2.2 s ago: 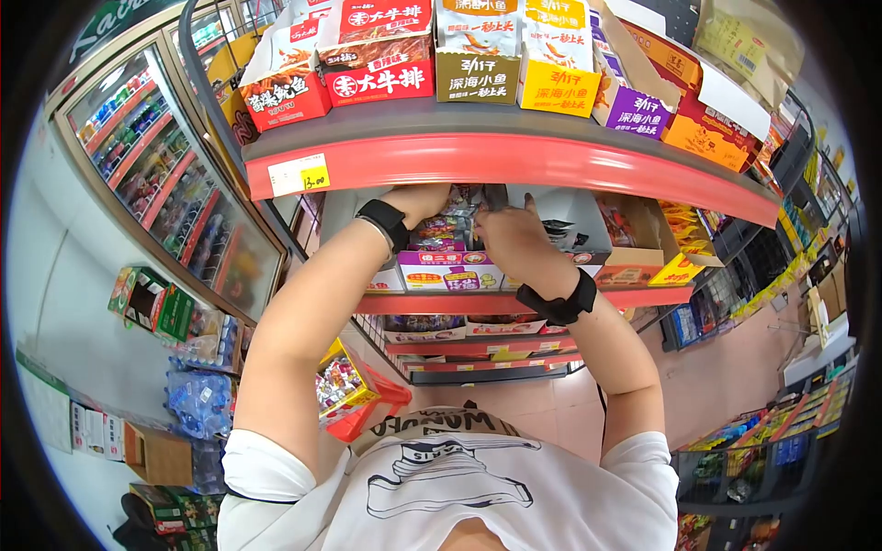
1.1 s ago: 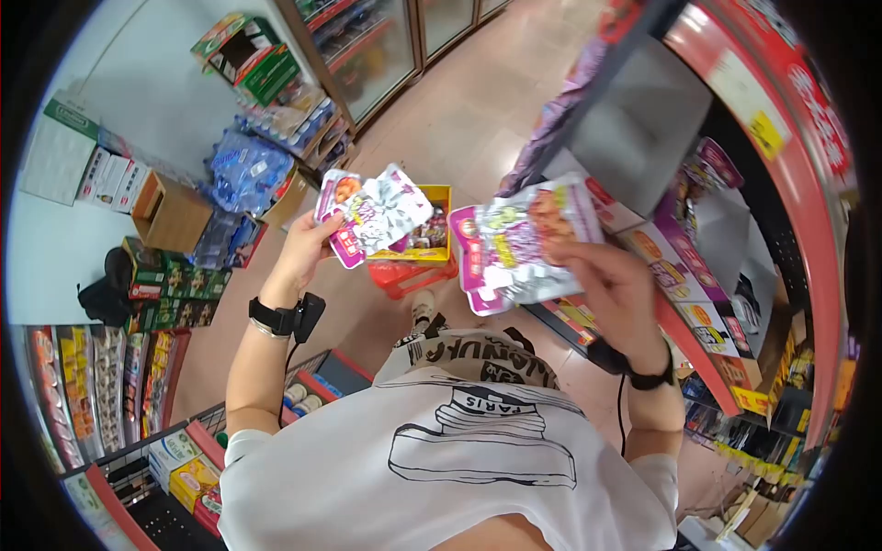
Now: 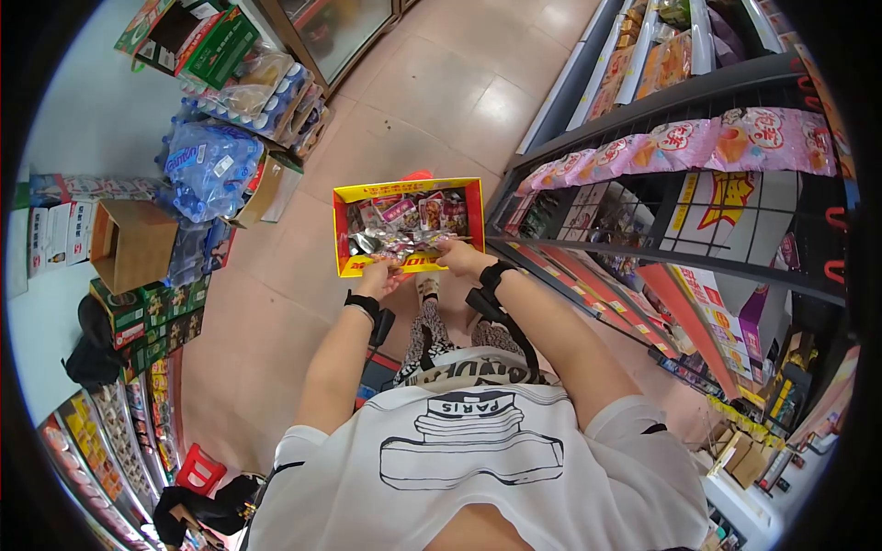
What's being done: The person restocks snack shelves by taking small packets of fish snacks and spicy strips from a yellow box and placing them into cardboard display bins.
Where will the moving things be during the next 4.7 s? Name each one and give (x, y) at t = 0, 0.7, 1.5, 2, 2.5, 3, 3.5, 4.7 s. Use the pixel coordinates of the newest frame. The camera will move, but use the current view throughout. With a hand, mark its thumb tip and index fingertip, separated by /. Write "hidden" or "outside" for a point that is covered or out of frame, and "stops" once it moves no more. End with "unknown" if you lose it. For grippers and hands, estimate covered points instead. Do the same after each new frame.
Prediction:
bunch of purple and silver snack packets: hidden hidden (791, 369) (777, 337) (764, 320) (763, 295) (770, 310) (756, 306)
left hand: (392, 259)/(395, 262) (429, 245)/(430, 238) (753, 395)/(766, 371) (765, 305)/(767, 286) (742, 326)/(744, 301) (746, 314)/(757, 294) (789, 280)/(802, 273) (762, 294)/(765, 288)
right hand: (434, 264)/(434, 247) (591, 329)/(584, 297) (769, 407)/(783, 394) (803, 343)/(811, 334) (774, 306)/(780, 290) (751, 306)/(758, 290) (793, 294)/(795, 280) (786, 381)/(803, 367)

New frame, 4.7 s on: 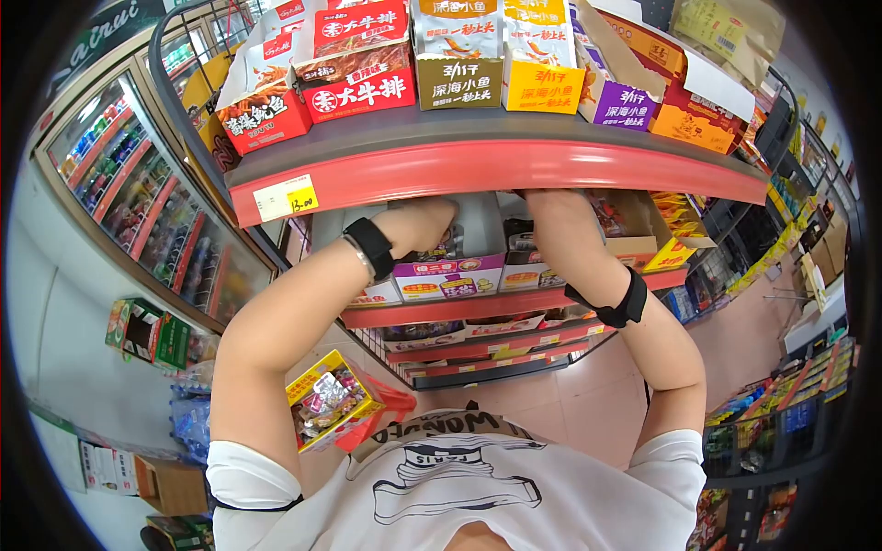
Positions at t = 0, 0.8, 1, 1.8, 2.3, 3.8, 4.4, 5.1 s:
bunch of purple and silver snack packets: (441, 240) (422, 245) (407, 277) (300, 407) (321, 412) hidden hidden hidden
left hand: (431, 229)/(445, 218) (381, 226)/(392, 245) (368, 265)/(377, 265) (283, 434)/(284, 433) (309, 420)/(310, 419) (347, 381)/(358, 372) (418, 274)/(425, 250) (404, 295)/(431, 282)
right hand: (542, 216)/(523, 183) (492, 260)/(472, 238) (485, 296)/(465, 276) (333, 389)/(326, 389) (344, 399)/(341, 390) (444, 324)/(429, 298) (483, 226)/(468, 219) (432, 232)/(435, 229)

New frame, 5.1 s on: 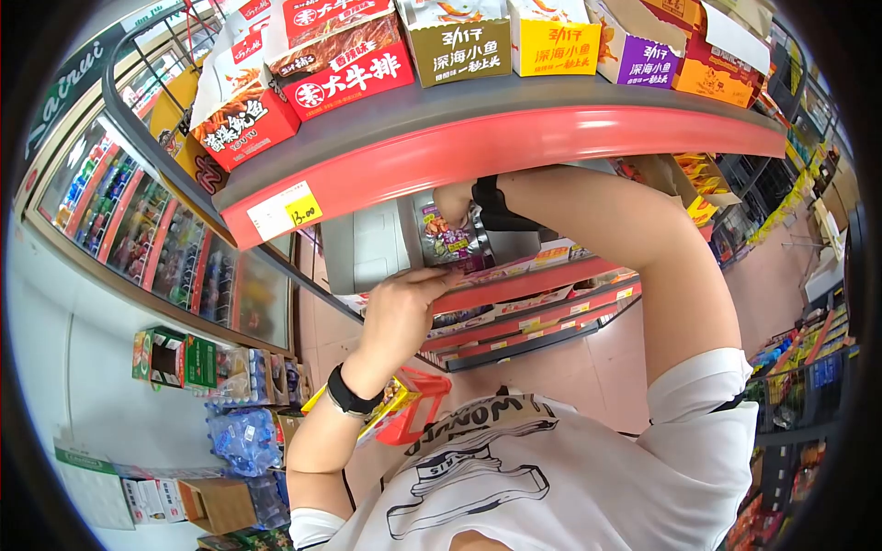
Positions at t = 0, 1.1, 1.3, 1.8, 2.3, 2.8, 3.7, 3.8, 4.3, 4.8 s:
small stack of purple snack packets: (451, 234) (491, 207) (458, 318) (347, 393) (354, 397) (351, 396) hidden hidden hidden hidden
left hand: (430, 292)/(457, 274) (431, 269)/(407, 224) (423, 323)/(376, 263) (334, 411)/(332, 400) (342, 419)/(347, 415) (361, 412)/(368, 407) (439, 372)/(446, 361) (465, 364)/(472, 350) (561, 230)/(561, 199) (558, 219)/(555, 201)
right hand: (449, 215)/(452, 211) (545, 220)/(532, 201) (508, 315)/(496, 297) (366, 385)/(367, 379) (373, 388)/(372, 384) (388, 386)/(388, 384) (551, 340)/(545, 322) (581, 322)/(573, 305) (638, 205)/(632, 174) (586, 192)/(571, 174)

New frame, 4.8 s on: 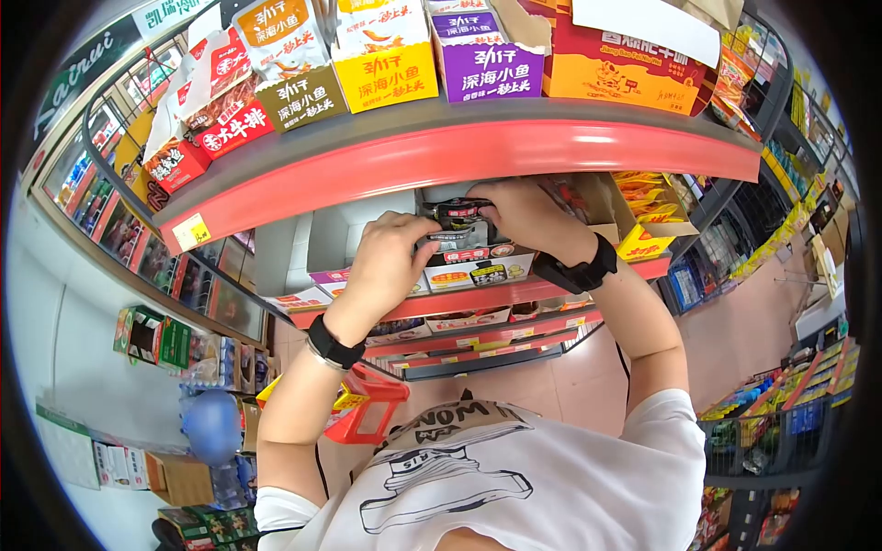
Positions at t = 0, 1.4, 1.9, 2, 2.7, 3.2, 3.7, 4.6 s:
black and silver snack packets: (455, 234) (253, 393) (271, 428) (273, 422) (285, 411) (300, 397) hidden hidden
black and silver snack packets: (463, 212) (373, 331) (313, 392) (315, 390) (314, 381) (314, 381) hidden hidden
left hand: (436, 245)/(434, 227) (242, 420)/(242, 414) (260, 440)/(264, 440) (263, 433)/(267, 433) (274, 420)/(277, 420) (309, 394)/(312, 392) (296, 390)/(299, 383) (457, 352)/(473, 329)
right hand: (488, 217)/(472, 198) (413, 322)/(398, 310) (313, 379)/(318, 381) (314, 378)/(320, 383) (319, 397)/(325, 399) (360, 397)/(363, 397) (388, 376)/(387, 361) (616, 284)/(611, 269)

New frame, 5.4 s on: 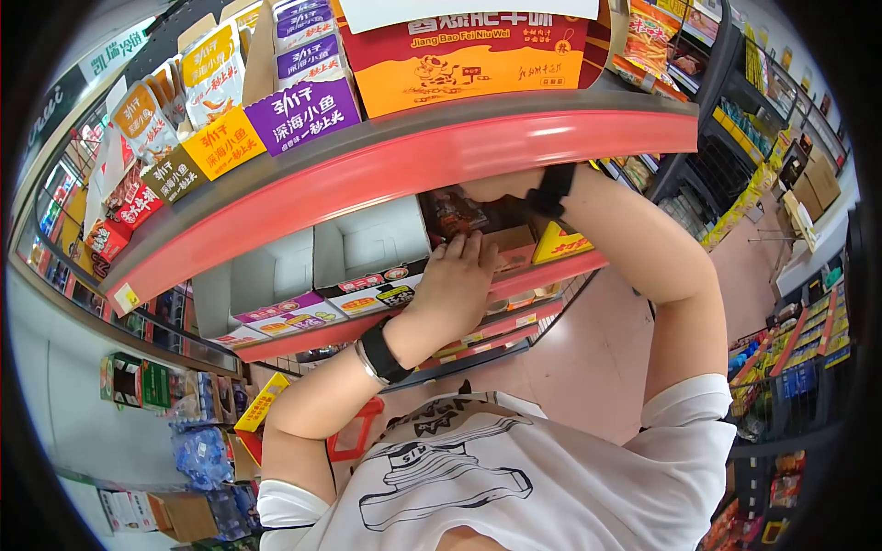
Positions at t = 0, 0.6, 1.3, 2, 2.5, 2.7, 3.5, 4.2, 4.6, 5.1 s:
bunch of orange spicy snack packets: (459, 214) (463, 231) (471, 209) (486, 231) (352, 342) (304, 404) (261, 448) (258, 436) (238, 433) hidden
left hand: (488, 296)/(490, 238) (486, 315)/(489, 249) (502, 298)/(481, 235) (479, 232)/(494, 233) (365, 371)/(352, 344) (313, 417)/(304, 402) (269, 449)/(269, 446) (270, 448)/(268, 449) (240, 460)/(233, 455) (234, 412)/(232, 398)
right hand: (478, 214)/(474, 187) (435, 233)/(441, 208) (470, 189)/(462, 187) (516, 238)/(497, 185) (396, 369)/(366, 313) (345, 409)/(302, 373) (274, 453)/(269, 437) (258, 448)/(264, 435) (267, 437)/(270, 430) (299, 414)/(290, 385)

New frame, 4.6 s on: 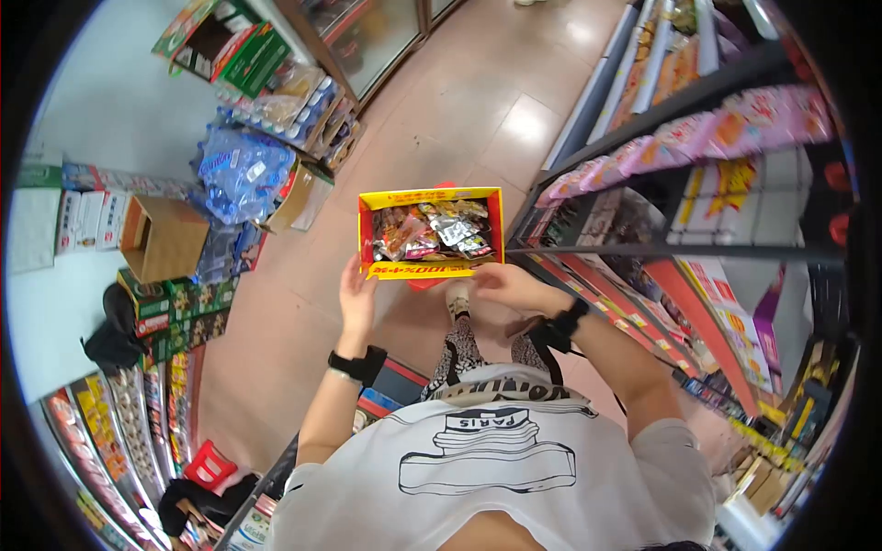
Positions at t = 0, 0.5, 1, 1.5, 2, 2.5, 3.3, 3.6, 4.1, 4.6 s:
clear red spicy snack packets: hidden hidden (805, 412) (789, 370) (788, 378) (787, 382) (791, 385) (792, 388) (796, 392) (759, 420)
left hand: (372, 276)/(355, 254) (603, 340)/(621, 323) (744, 440)/(756, 435) (785, 423)/(796, 414) (761, 411)/(768, 403) (760, 411)/(765, 404) (762, 410)/(767, 404) (762, 409)/(768, 403) (779, 427)/(793, 412) (752, 439)/(754, 420)
right hand: (476, 296)/(473, 279) (702, 437)/(719, 409) (784, 448)/(793, 435) (797, 379)/(805, 365) (804, 370)/(812, 354) (809, 371)/(815, 355) (817, 372)/(822, 357) (820, 373)/(823, 358) (815, 387)/(817, 377) (751, 452)/(778, 412)

